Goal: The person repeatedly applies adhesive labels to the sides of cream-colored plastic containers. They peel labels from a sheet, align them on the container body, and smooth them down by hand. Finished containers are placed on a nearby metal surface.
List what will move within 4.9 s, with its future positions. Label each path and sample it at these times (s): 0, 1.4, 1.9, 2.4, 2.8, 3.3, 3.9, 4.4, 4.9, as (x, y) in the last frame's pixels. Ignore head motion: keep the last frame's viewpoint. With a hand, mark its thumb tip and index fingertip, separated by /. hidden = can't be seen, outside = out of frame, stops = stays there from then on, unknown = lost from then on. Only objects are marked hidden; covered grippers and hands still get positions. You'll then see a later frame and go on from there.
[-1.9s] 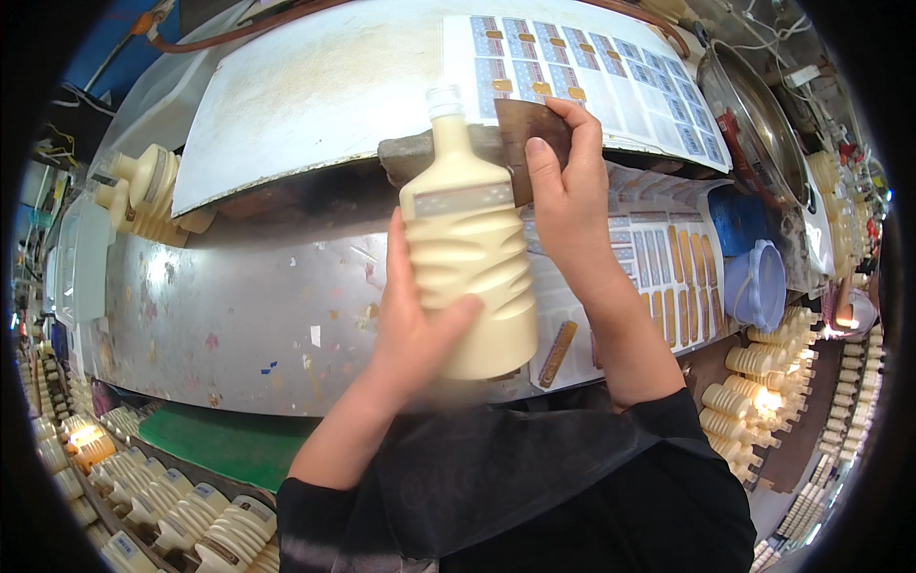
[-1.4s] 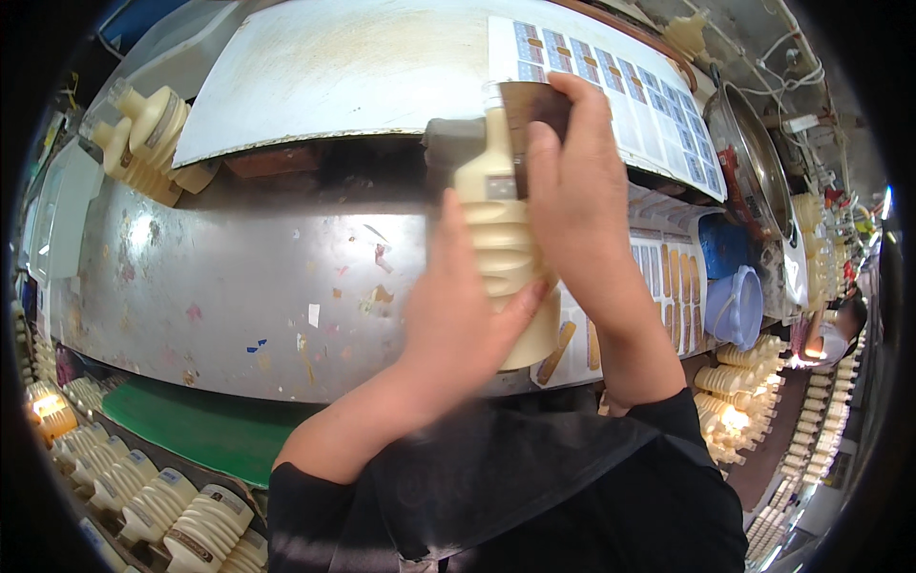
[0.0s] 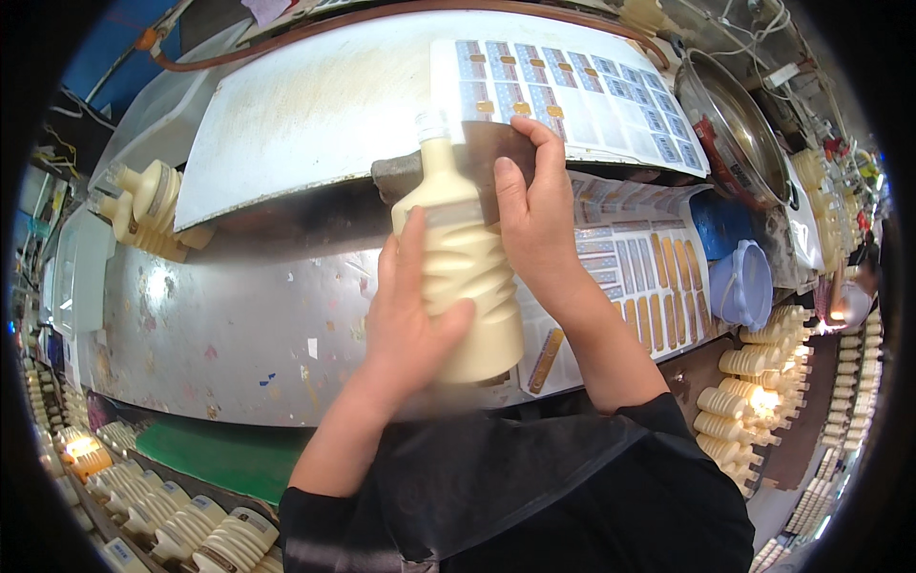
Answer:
brown scraper card: (495, 155) hidden (576, 339) (545, 364) (520, 382) (535, 378) (523, 385) stops
barcode label: hidden (659, 146) (533, 265) (469, 341) stops
left hand: (461, 305)/(409, 208) (442, 307)/(385, 238) (446, 338)/(393, 272) (452, 327)/(399, 275) (460, 342)/(399, 281) (448, 340)/(397, 280) (461, 344)/(405, 282) stops
right hand: (507, 166)/(520, 123) (654, 171)/(656, 150) (569, 284)/(558, 274) (502, 373)/(495, 359) (486, 327)/(516, 313) (488, 322)/(515, 311) (483, 327)/(517, 308) stops

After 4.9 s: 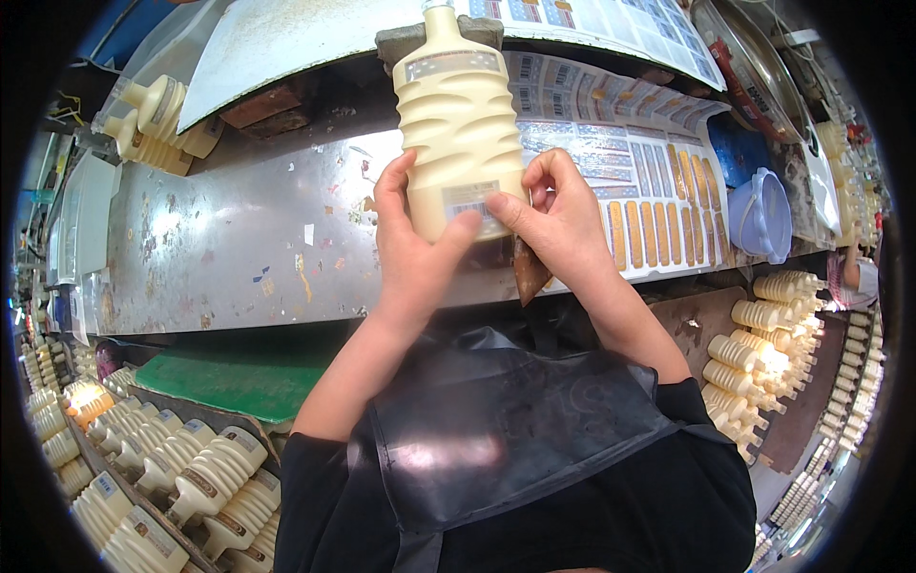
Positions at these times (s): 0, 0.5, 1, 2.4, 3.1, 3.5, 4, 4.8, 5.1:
brown scraper card: (530, 269) (532, 269) (543, 263) (547, 246) (530, 201) (526, 173) (487, 250) (506, 207) (553, 189)
left hand: (471, 214)/(408, 154) (474, 213)/(409, 157) (463, 210)/(404, 152) (467, 212)/(408, 153) (437, 205)/(404, 153) (454, 195)/(401, 152) (447, 193)/(406, 152) (464, 194)/(401, 147) (448, 187)/(400, 148)
right hand: (485, 199)/(527, 186) (489, 199)/(527, 187) (492, 191)/(527, 186) (512, 174)/(524, 163) (527, 212)/(535, 181) (531, 185)/(546, 141) (514, 262)/(502, 254) (521, 200)/(538, 170) (560, 164)/(557, 150)

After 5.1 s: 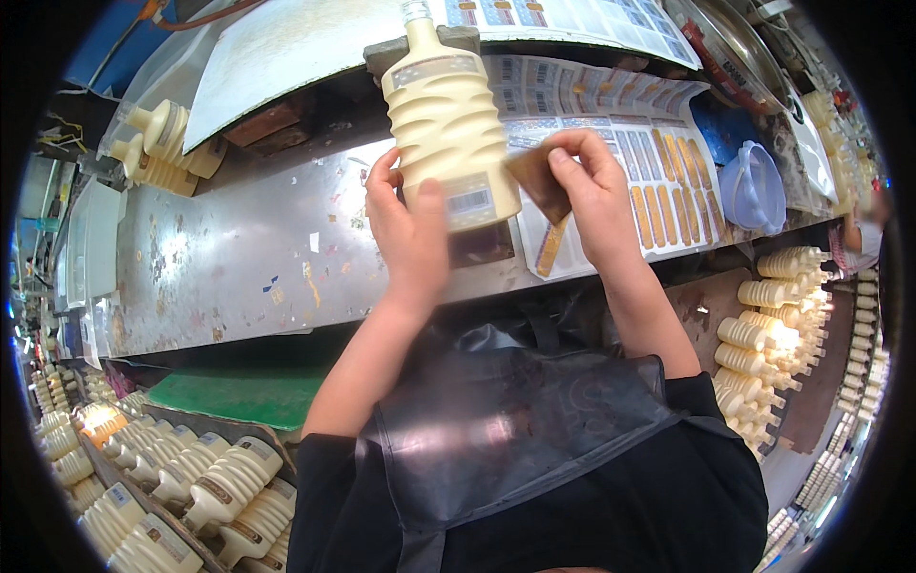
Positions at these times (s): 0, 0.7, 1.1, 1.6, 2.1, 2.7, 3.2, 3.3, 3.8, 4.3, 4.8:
brown scraper card: (541, 179) (527, 259) (526, 266) (524, 181) (440, 247) (493, 183) (498, 156) (503, 178) (493, 187) (545, 201) (594, 285)
left hand: (441, 186)/(395, 155) (455, 192)/(393, 158) (444, 193)/(393, 159) (437, 186)/(395, 158) (398, 185)/(401, 156) (451, 209)/(391, 166) (458, 230)/(403, 176) (459, 235)/(411, 180) (459, 228)/(406, 187) (459, 221)/(414, 166) (446, 229)/(412, 168)
right hand: (544, 155)/(541, 143) (478, 182)/(497, 169) (481, 198)/(497, 169) (524, 170)/(516, 154) (466, 271)/(442, 247) (509, 193)/(506, 156) (504, 173)/(500, 135) (502, 179)/(493, 151) (499, 183)/(509, 155) (537, 144)/(519, 141) (573, 232)/(568, 216)

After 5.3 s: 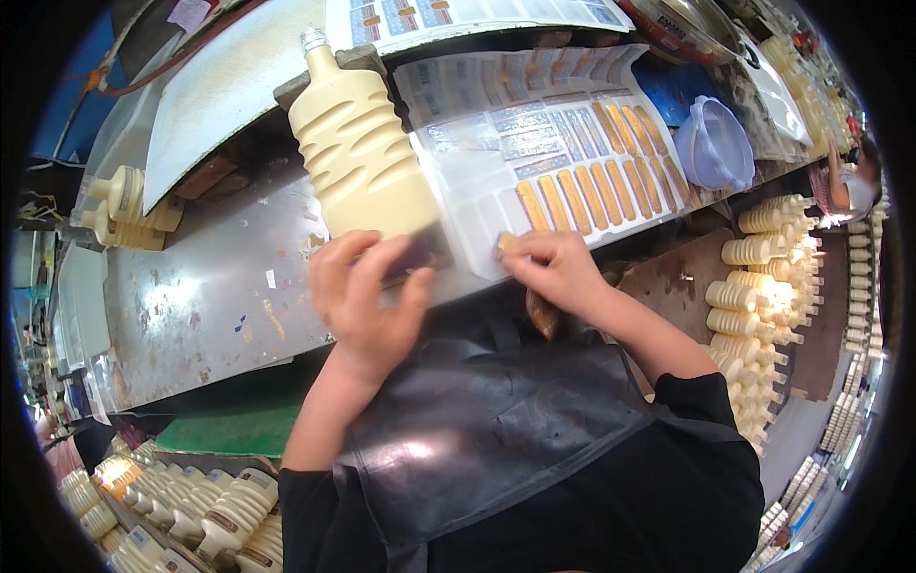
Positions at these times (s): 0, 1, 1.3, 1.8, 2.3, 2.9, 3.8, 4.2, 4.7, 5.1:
cream ribbed bottle: (358, 155) (358, 155) (358, 155) (359, 151) (362, 155) (362, 153) (358, 156) (362, 161) (362, 160) (375, 162)
brown scraper card: (542, 312) (434, 153) (427, 158) (440, 140) (431, 162) (438, 133) (427, 161) (438, 158) (434, 155) (453, 148)
gold strip label: (507, 244) (305, 88) (306, 81) (317, 81) (304, 77) (306, 74) (309, 84) (297, 90) (274, 93) (264, 101)
left hand: (422, 268)/(398, 236) (311, 116)/(309, 131) (313, 120)/(308, 130) (327, 105)/(319, 102) (332, 105)/(318, 106) (329, 106)/(319, 106) (270, 126)/(325, 107) (304, 117)/(325, 109) (305, 120)/(328, 105) (348, 149)/(341, 131)
right hand: (508, 264)/(503, 255) (377, 91)/(388, 102) (376, 92)/(390, 101) (384, 79)/(385, 78) (365, 100)/(377, 89) (374, 81)/(376, 90) (375, 84)/(379, 91) (373, 98)/(378, 97) (376, 91)/(381, 95) (398, 81)/(395, 85)

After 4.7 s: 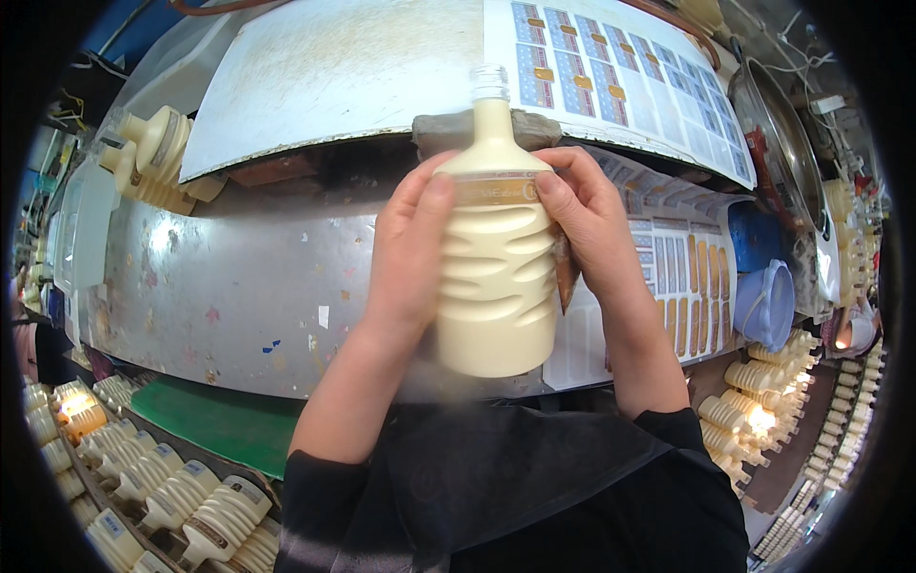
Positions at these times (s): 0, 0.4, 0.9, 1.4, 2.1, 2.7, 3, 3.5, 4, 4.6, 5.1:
cream ribbed bottle: (495, 251) (503, 250) (520, 247) (516, 246) (486, 256) (493, 251) stops
brown scraper card: (567, 272) (587, 272) (588, 275) (590, 277) (564, 323) (570, 272) (569, 277) (577, 267) (577, 260) (566, 275) (572, 272)
gold strip label: (492, 189) (506, 190) (525, 189) (518, 190) (480, 192) (483, 188) stops
left hand: (443, 172)/(466, 155) (485, 234)/(463, 187) (523, 243)/(467, 175) (508, 242)/(465, 174) (440, 228)/(456, 176) (416, 164)/(458, 157) (433, 169)/(470, 163) (405, 169)/(464, 159) (418, 171)/(452, 157) stops
right hand: (535, 174)/(526, 168) (563, 175)/(542, 161) (561, 188)/(537, 167) (572, 187)/(543, 171) (546, 228)/(531, 168) (528, 168)/(508, 168) (522, 176)/(509, 163) (538, 168)/(513, 164) (550, 160)/(514, 157) (531, 171)/(508, 161) (537, 172)/(510, 163)

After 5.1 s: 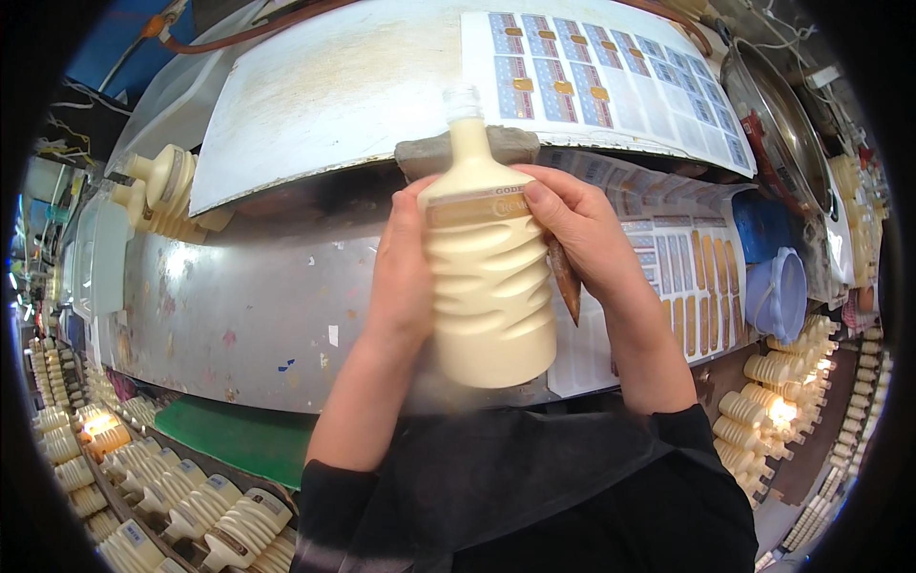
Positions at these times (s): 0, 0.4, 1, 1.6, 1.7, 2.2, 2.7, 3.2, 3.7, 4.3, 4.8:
brown scraper card: (565, 281) (564, 281) (557, 282) (529, 196) (552, 204) (572, 187) (489, 250) (456, 245) (482, 125) (594, 179) (525, 297)
gold strip label: (478, 206) (481, 207) (480, 205) (470, 207) (479, 203) (476, 206) (493, 199) (509, 195) (490, 201) (491, 204) (476, 206)
left hand: (405, 191)/(444, 175) (415, 195)/(450, 177) (421, 192)/(453, 179) (430, 190)/(453, 176) (435, 192)/(456, 176) (473, 256)/(447, 202) (502, 250)/(450, 191) (514, 261)/(453, 199) (520, 258)/(455, 194) (489, 252)/(439, 184) (429, 187)/(434, 173)
right hand: (522, 185)/(498, 177) (527, 182)/(499, 178) (517, 187)/(497, 177) (529, 201)/(540, 160) (553, 188)/(563, 155) (562, 191)/(573, 160) (525, 253)/(501, 233) (500, 263)/(458, 243) (498, 130)/(492, 64) (606, 151)/(584, 135) (472, 210)/(511, 199)

